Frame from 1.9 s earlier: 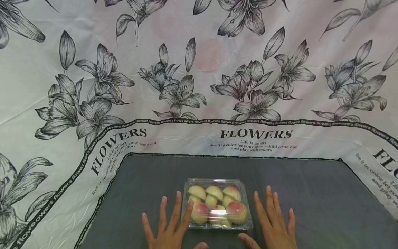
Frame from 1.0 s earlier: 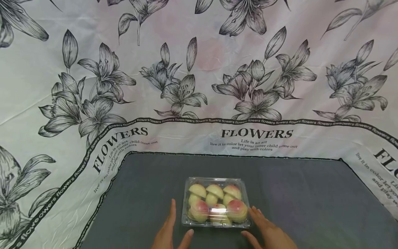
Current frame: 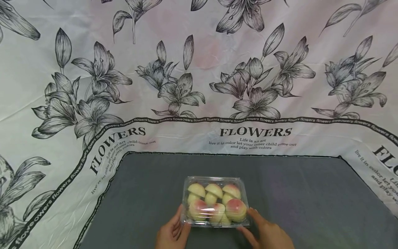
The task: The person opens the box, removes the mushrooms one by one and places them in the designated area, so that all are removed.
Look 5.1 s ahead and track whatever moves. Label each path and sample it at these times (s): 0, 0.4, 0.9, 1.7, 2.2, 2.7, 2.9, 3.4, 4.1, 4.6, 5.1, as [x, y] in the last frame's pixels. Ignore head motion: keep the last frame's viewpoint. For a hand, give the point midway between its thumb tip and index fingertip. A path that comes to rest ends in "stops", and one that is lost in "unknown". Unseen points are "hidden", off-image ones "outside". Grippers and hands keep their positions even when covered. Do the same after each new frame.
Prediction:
clear plastic clamshell box: [215, 202] [215, 201] [215, 201] [217, 201] [217, 198] [217, 194] stops
right hand: [244, 218] [245, 214] [247, 214] [252, 208] [252, 177] [248, 156] [247, 152] [244, 151] [243, 158] [242, 164] [242, 170]

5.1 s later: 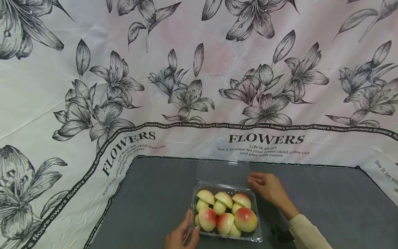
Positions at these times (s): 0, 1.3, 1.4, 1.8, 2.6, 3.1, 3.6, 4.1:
pale yellow mushroom with red-tinged cap: [246, 220] [246, 220] [246, 220] [245, 219] [251, 212] [260, 199] [268, 184] [266, 182]
right hand: [251, 177] [246, 221] [246, 221] [244, 223] [252, 210] [263, 194] [273, 178] [269, 177]

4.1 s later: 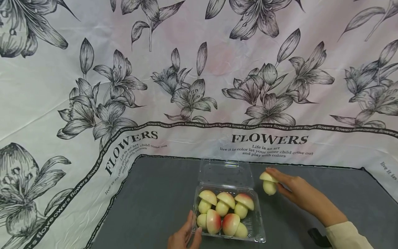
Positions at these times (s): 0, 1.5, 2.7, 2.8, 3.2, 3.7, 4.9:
right hand: [272, 177] [274, 178] [246, 196] [244, 198] [244, 201] [245, 201] [250, 193]

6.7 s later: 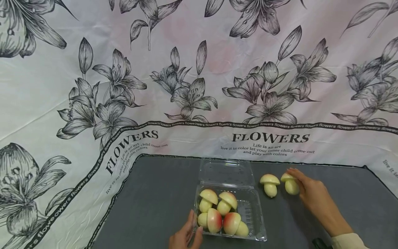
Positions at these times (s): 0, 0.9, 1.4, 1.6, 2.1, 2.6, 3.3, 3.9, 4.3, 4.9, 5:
pale yellow mushroom with red-tinged cap: [290, 183] [291, 188] [291, 188] [292, 188] [302, 193] stops
right hand: [294, 175] [291, 179] [291, 180] [290, 180] [268, 186] [248, 199] [233, 196] [230, 200] [230, 199] [233, 193] [235, 192]

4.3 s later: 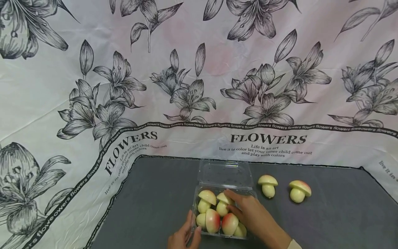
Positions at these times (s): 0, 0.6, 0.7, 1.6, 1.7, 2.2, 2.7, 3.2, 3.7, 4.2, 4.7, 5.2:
pale yellow mushroom with red-tinged cap: [224, 203] [228, 200] [229, 200] [280, 187] [287, 187] [320, 190] [323, 194] [318, 197] [314, 196] [313, 195] [315, 196] [318, 198]
right hand: [228, 199] [232, 193] [233, 192] [287, 180] [295, 180] [329, 181] [330, 186] [322, 189] [316, 188] [317, 190] [318, 188] [311, 185]

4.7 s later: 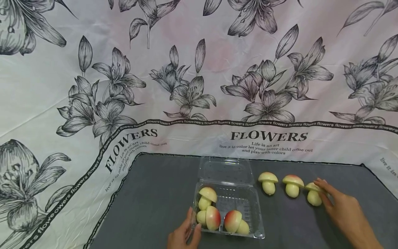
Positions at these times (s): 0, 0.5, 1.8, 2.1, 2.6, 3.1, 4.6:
pale yellow mushroom with red-tinged cap: [236, 223] [236, 223] [236, 223] [236, 223] [236, 223] [234, 222] [266, 191]
right hand: [319, 185] [311, 183] [258, 205] [241, 218] [233, 227] [231, 226] [273, 185]

